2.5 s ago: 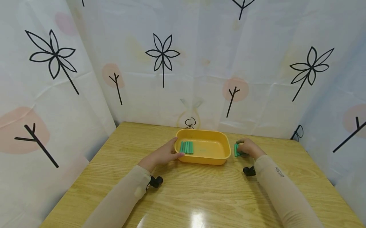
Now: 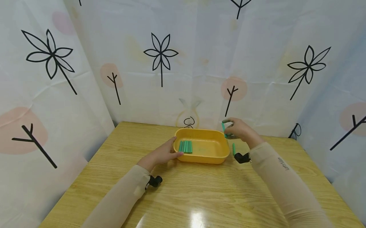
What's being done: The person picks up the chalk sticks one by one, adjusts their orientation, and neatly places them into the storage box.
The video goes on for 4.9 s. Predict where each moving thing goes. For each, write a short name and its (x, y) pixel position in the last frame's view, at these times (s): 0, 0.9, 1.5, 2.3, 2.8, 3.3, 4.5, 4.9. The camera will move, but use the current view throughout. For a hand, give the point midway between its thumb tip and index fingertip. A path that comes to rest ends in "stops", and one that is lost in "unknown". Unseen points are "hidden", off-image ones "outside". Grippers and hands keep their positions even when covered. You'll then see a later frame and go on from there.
green chalk stick: (224, 130) (207, 133) (200, 139) (195, 146) stops
right hand: (223, 127) (205, 131) (199, 136) (195, 143) (193, 144) (195, 144) (214, 131) (224, 130)

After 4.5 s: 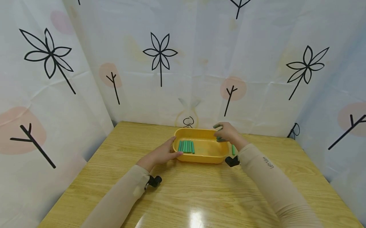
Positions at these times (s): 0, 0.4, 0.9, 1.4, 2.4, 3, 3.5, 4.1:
green chalk stick: (233, 149) (233, 149) (233, 149) (233, 149) (233, 148) (234, 149) (237, 144) (235, 135)
right hand: (213, 131) (223, 130) (231, 133) (234, 140) (232, 146) (234, 147) (237, 141) (234, 132)

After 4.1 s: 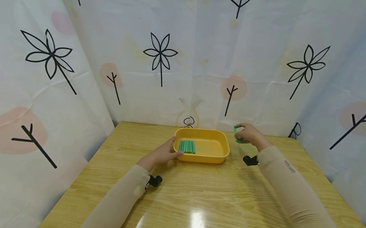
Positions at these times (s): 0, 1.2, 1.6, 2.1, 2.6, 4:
green chalk stick: (236, 135) (206, 140) (200, 145) (198, 147) stops
right hand: (234, 131) (204, 138) (198, 143) (196, 144) (196, 145) (201, 143)

